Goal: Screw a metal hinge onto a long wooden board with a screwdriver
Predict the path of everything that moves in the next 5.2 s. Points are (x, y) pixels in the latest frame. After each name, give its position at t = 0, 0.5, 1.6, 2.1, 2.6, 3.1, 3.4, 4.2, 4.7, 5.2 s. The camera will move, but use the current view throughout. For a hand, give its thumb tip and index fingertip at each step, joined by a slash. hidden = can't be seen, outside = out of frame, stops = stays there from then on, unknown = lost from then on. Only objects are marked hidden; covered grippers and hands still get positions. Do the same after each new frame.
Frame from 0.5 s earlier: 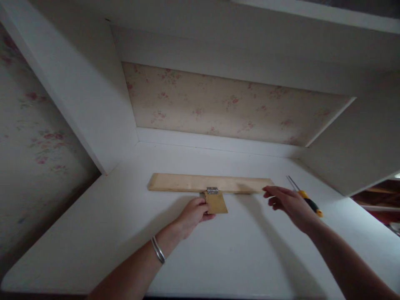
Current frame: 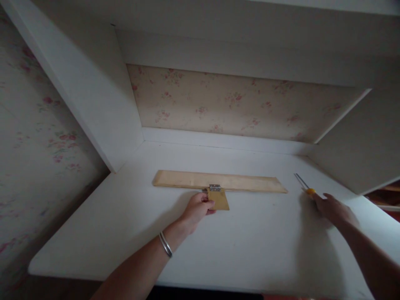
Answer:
yellow and black screwdriver: (311, 193) (318, 190) (233, 189) (226, 187) (218, 180) (215, 187) (214, 189) (211, 189) (206, 189) (208, 192)
left hand: (215, 203)/(216, 200) (214, 204)/(216, 201) (212, 211)/(212, 209) stops
right hand: (305, 197)/(317, 199) (323, 192)/(335, 197) (236, 163)/(240, 157) (222, 162)/(228, 153) (219, 157)/(224, 150) (215, 160)/(220, 151) (215, 162)/(220, 153) (207, 164)/(218, 159) (206, 172)/(209, 163) (208, 177)/(213, 166)

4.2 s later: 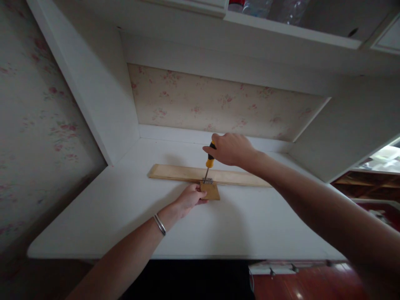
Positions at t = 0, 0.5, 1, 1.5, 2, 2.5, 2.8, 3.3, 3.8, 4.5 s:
yellow and black screwdriver: (210, 162) (207, 162) (209, 163) (209, 162) (209, 164) (208, 163) (208, 164) (208, 161) (212, 158) (218, 163)
left hand: (208, 193)/(208, 190) (209, 193)/(207, 190) (208, 193)/(207, 190) (208, 193)/(208, 191) (206, 189)/(207, 189) (206, 185)/(209, 187) (206, 187)/(209, 187) (204, 172)/(202, 164) (219, 164)/(212, 152) (224, 160)/(219, 152)
right hand: (205, 148)/(214, 145) (204, 156)/(206, 150) (206, 159)/(210, 151) (204, 150)/(212, 145) (207, 160)/(206, 152) (206, 160)/(204, 148) (206, 161)/(203, 154) (216, 151)/(205, 151) (215, 151)/(208, 143) (239, 182)/(236, 188)

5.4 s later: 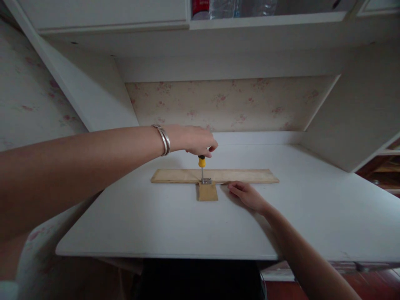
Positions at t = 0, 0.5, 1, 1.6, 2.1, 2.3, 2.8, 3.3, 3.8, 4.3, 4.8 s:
left hand: (210, 158)/(207, 155) (204, 160)/(215, 156) (209, 155)/(211, 152) (208, 161)/(217, 153) (209, 163)/(213, 153) (209, 164)/(214, 151) (205, 168)/(213, 155) (206, 162)/(207, 156) (210, 160)/(208, 156) (206, 160)/(214, 149) (202, 165)/(212, 157)

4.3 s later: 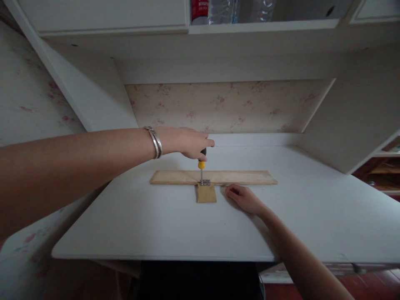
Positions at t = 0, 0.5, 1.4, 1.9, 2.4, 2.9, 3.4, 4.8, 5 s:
left hand: (204, 161)/(212, 150) (200, 167)/(210, 159) (203, 163)/(208, 156) (199, 163)/(213, 155) (205, 164)/(207, 156) (204, 162)/(207, 152) (198, 165)/(202, 157) unknown
right hand: (227, 191)/(226, 195) (227, 191)/(226, 195) (227, 191)/(227, 195) (228, 191)/(227, 195) (228, 191)/(226, 195) (228, 192)/(227, 195) (228, 192)/(228, 195) (194, 168)/(204, 152) (193, 162)/(198, 156)

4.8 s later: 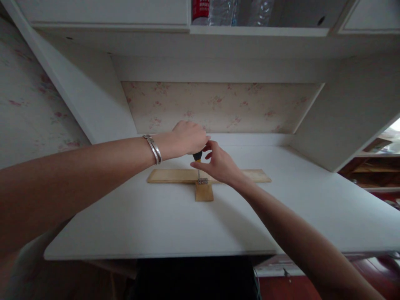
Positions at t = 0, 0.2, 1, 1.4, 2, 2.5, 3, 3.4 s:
right hand: (194, 166)/(203, 150) (192, 161)/(198, 155) (195, 161)/(196, 142) (195, 161)/(201, 134) (196, 160)/(202, 132) (196, 160)/(201, 134) stops

